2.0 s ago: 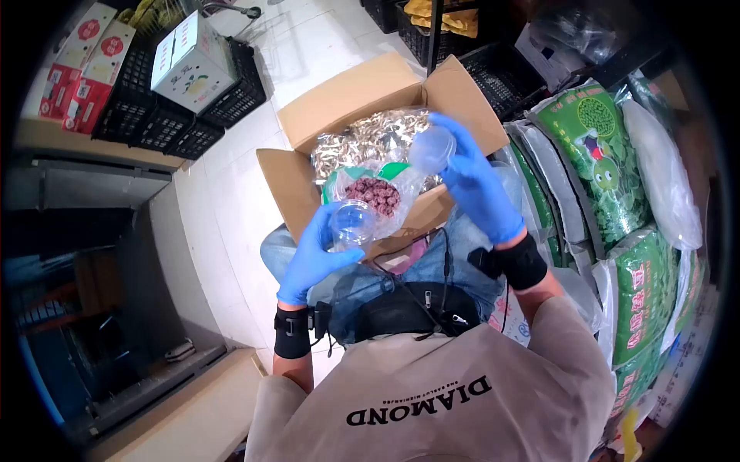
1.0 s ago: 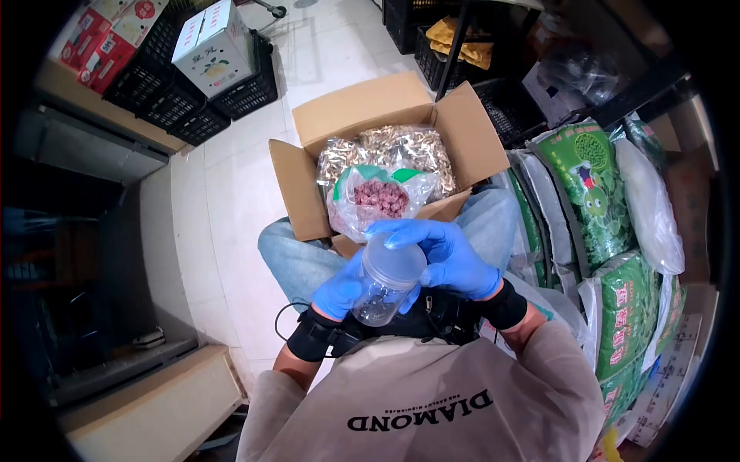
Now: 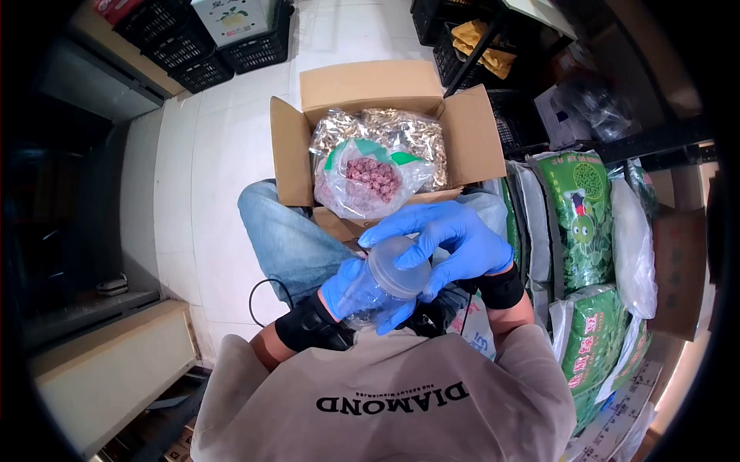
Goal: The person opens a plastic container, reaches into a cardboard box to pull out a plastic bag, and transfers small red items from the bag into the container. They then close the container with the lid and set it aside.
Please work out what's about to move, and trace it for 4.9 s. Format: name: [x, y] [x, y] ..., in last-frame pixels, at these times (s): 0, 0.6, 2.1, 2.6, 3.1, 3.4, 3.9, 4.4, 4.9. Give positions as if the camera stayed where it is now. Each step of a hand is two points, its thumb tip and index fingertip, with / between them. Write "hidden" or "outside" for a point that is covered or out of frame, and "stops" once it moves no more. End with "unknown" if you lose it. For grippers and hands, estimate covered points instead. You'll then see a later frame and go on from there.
clear plastic jar: [370, 296] [372, 264] [380, 243] [372, 258] [390, 230] [434, 104] [423, 113] stops
round translucent plastic lid: [400, 264] [396, 230] [415, 216] [412, 230] [416, 207] [458, 104] [425, 110] stops
clear plastic jar: hidden hidden hidden hidden hidden hidden hidden [434, 132] [399, 231]
round translucent plastic lid: hidden hidden hidden hidden hidden hidden hidden [432, 103] [425, 223]
left hand: [395, 258]/[427, 247] [363, 263]/[401, 224] [384, 279]/[386, 216] [340, 243]/[400, 260] [398, 254]/[393, 199] [340, 199]/[334, 163] [352, 218]/[352, 196] [356, 199]/[346, 165] [394, 258]/[387, 208]
right hand: [425, 299]/[404, 266] [416, 267]/[392, 204] [420, 254]/[389, 181] [432, 282]/[396, 222] [422, 229]/[410, 183] [461, 99]/[458, 93] [400, 179]/[401, 170] [453, 160]/[454, 142] [419, 248]/[434, 180]

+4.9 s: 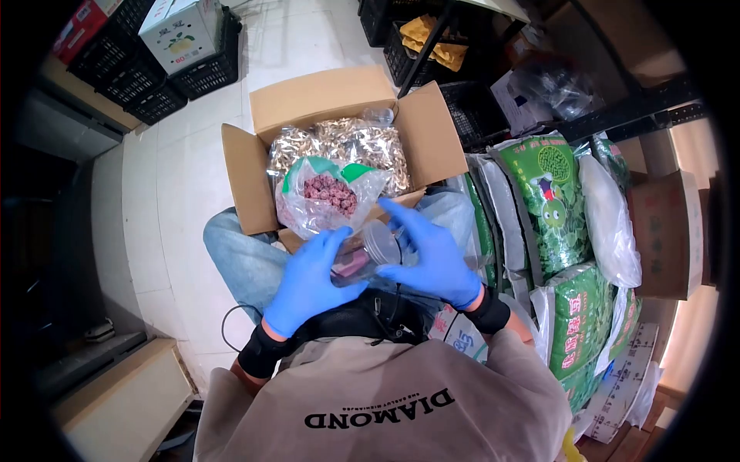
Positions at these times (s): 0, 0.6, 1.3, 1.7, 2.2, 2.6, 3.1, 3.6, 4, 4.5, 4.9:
clear plastic jar: [358, 253] [327, 258] [312, 242] [305, 245] [306, 230] [296, 225] stops
round translucent plastic lid: [383, 244] [423, 142] [380, 162] stops
left hand: [359, 279]/[345, 230] [323, 281]/[321, 220] [309, 258]/[305, 218] [302, 259]/[298, 219] [306, 253]/[300, 211] [306, 244]/[294, 206] stops
right hand: [380, 269]/[387, 198] [408, 150]/[423, 123] [382, 141]/[391, 125] [322, 229]/[307, 222] [327, 214]/[325, 204] [314, 214]/[315, 204] [326, 206]/[329, 200] [316, 203]/[316, 204] [332, 199]/[334, 191] [316, 201]/[322, 195] [312, 207]/[305, 205]

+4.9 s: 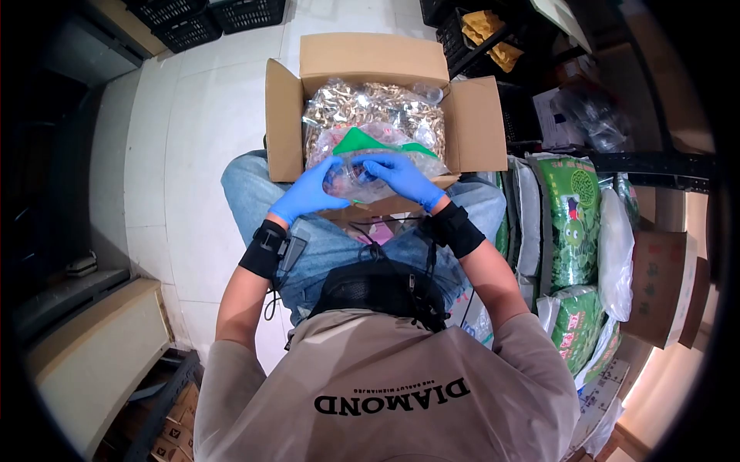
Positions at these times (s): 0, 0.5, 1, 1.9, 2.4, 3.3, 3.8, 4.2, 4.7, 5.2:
right hand: [365, 167]/[355, 163] [365, 163]/[365, 156] [364, 162]/[364, 153] [381, 161]/[382, 157] [375, 178]/[376, 173] [386, 173]/[384, 169] [381, 176]/[378, 170] [386, 165]/[383, 155] [360, 175]/[352, 162] [372, 176]/[369, 161]

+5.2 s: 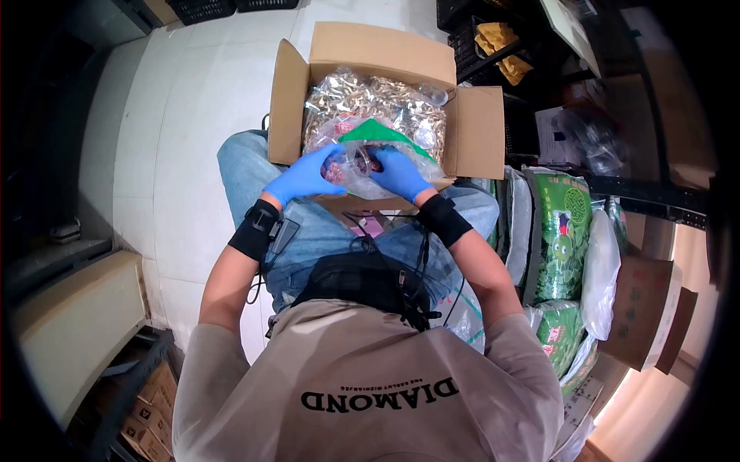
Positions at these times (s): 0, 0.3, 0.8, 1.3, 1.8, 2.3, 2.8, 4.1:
right hand: [370, 169]/[369, 153] [360, 173]/[364, 152] [362, 176]/[366, 162] [363, 177]/[365, 161] [364, 179]/[363, 170] [377, 150]/[375, 145] [383, 158]/[377, 147] [361, 161]/[359, 150]

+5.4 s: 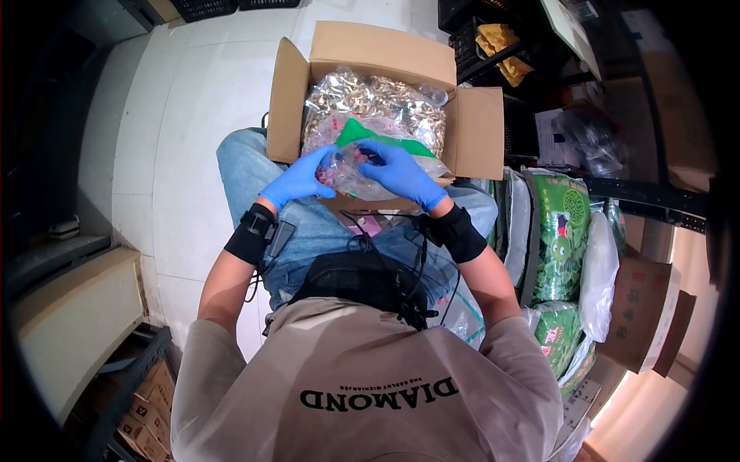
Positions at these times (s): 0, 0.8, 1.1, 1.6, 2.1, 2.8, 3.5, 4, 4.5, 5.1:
clear plastic jar: [336, 170] [327, 172] [327, 167] [336, 175] [342, 176] [341, 172] [338, 176] [327, 179] [351, 191] [348, 182]
handful of small red fruit: hidden hidden hidden hidden hidden [372, 162] [343, 170] [328, 179] hidden hidden
left hand: [332, 192]/[336, 146] [321, 194]/[337, 153] [324, 190]/[339, 148] [325, 197]/[339, 153] [331, 197]/[340, 150] [341, 192]/[341, 149] [334, 197]/[344, 153] [330, 195]/[338, 160] [338, 205]/[359, 164] [339, 200]/[351, 162]
right hand: [358, 164]/[356, 146] [356, 168]/[354, 146] [360, 170]/[355, 148] [363, 170]/[355, 156] [363, 168]/[360, 158] [373, 144]/[367, 145] [365, 165]/[349, 156] [380, 152]/[374, 144] [371, 169]/[367, 160] [369, 173]/[368, 158]

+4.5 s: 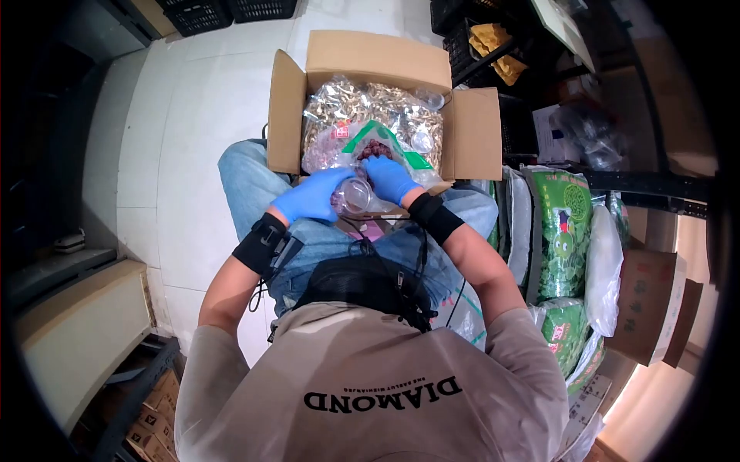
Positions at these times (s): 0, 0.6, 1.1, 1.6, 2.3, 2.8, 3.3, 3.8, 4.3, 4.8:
clear plastic jar: [350, 198] [347, 188] [345, 185] stops
left hand: [338, 212]/[357, 170] [339, 206]/[349, 169] [336, 204]/[347, 163] stops
right hand: [370, 175]/[365, 167] [369, 179]/[367, 165] [374, 166]/[375, 155] [376, 145]/[371, 146] [359, 174]/[348, 155] [365, 156]/[367, 158] [352, 157]/[359, 159] [352, 159]/[357, 161] [361, 153]/[358, 151] [364, 152]/[358, 147]

